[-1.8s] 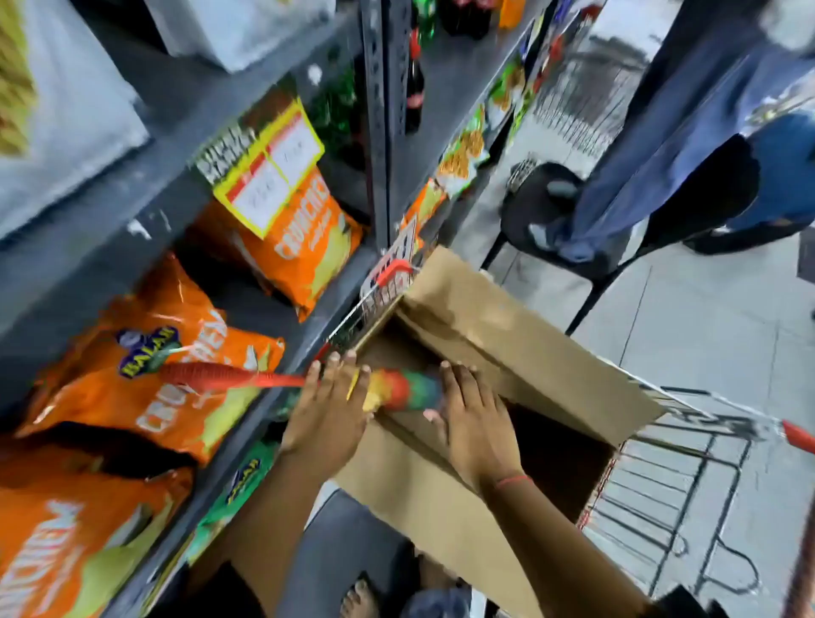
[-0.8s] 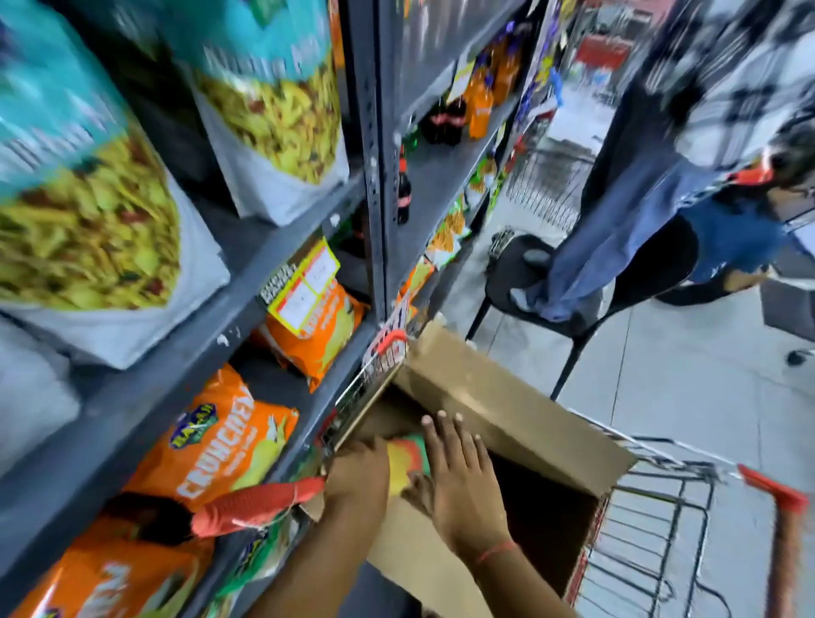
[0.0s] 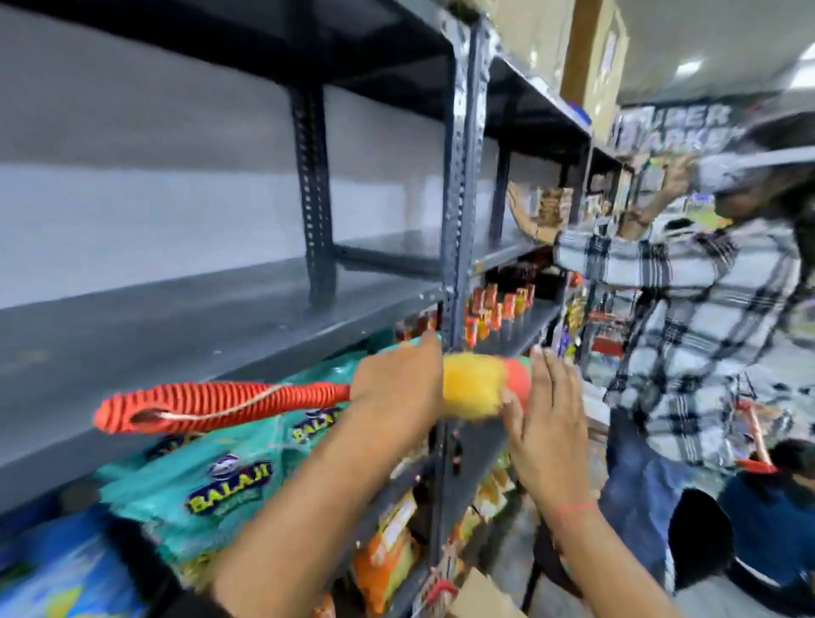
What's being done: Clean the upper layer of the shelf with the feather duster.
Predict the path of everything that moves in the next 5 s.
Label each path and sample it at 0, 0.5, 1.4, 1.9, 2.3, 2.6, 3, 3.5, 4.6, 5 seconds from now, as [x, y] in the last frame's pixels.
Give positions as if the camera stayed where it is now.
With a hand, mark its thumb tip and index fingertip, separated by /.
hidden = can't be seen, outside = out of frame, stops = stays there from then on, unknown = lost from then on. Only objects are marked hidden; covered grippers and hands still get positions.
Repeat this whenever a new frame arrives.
rainbow feather duster with red handle: [446, 385] [176, 293] [182, 312] [158, 289] [138, 311] [26, 330] outside outside hidden hidden
left hand: [433, 366]/[426, 340] [175, 282]/[135, 281] [160, 316]/[161, 317] [142, 286]/[139, 293] [124, 308]/[80, 349] outside outside unknown
right hand: [510, 377]/[533, 348] [314, 272]/[353, 227] [277, 282]/[320, 236] [278, 284]/[324, 238] [280, 285]/[324, 239] [282, 285]/[323, 245] [108, 301]/[178, 234] outside unknown

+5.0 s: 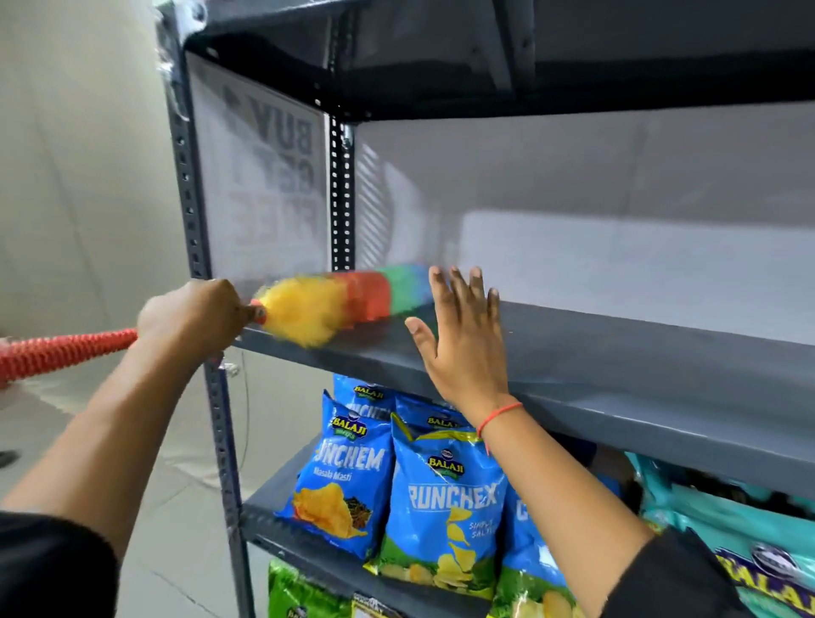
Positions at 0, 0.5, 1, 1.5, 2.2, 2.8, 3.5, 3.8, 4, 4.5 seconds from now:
rainbow feather duster with red handle: [270, 310] [239, 286] [233, 305] [195, 318] [304, 314] [459, 329] [596, 317] [655, 322] [666, 353] [787, 367]
left hand: [268, 302]/[231, 326] [223, 278]/[185, 311] [219, 300]/[181, 341] [177, 314]/[147, 343] [310, 310]/[256, 334] [451, 326]/[419, 339] [583, 309]/[551, 325] [646, 315]/[604, 327] [653, 339]/[610, 350] [774, 354]/[697, 361]
right hand: [412, 305]/[438, 268] [380, 305]/[402, 283] [364, 317]/[389, 290] [324, 338]/[347, 304] [391, 317]/[415, 269] [543, 310]/[580, 265] [672, 344]/[719, 307] [760, 370]/[800, 338] outside outside

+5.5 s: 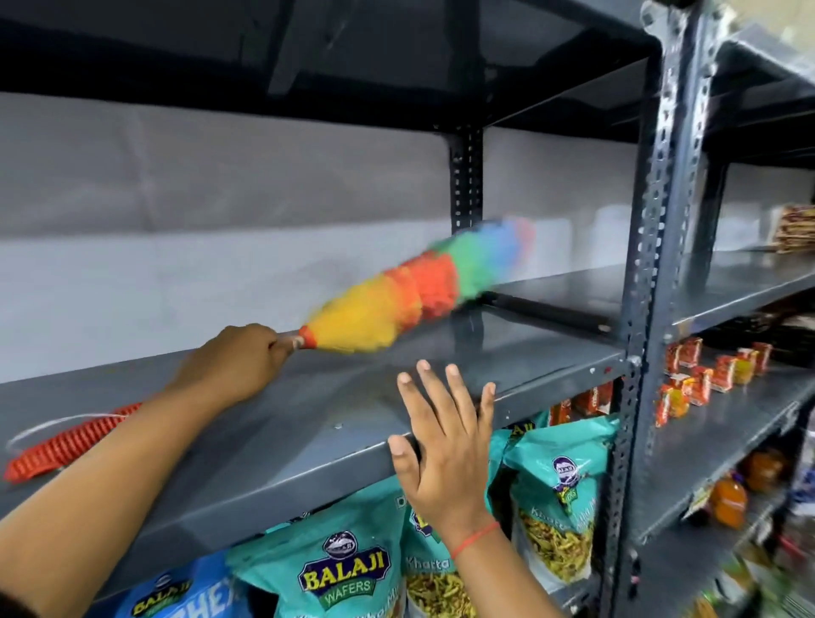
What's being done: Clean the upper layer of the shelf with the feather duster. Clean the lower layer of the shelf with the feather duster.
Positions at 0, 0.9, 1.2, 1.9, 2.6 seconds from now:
rainbow feather duster with red handle: [321, 331] [301, 575] outside outside outside
left hand: [297, 333]/[266, 371] [269, 602]/[266, 547] outside outside outside

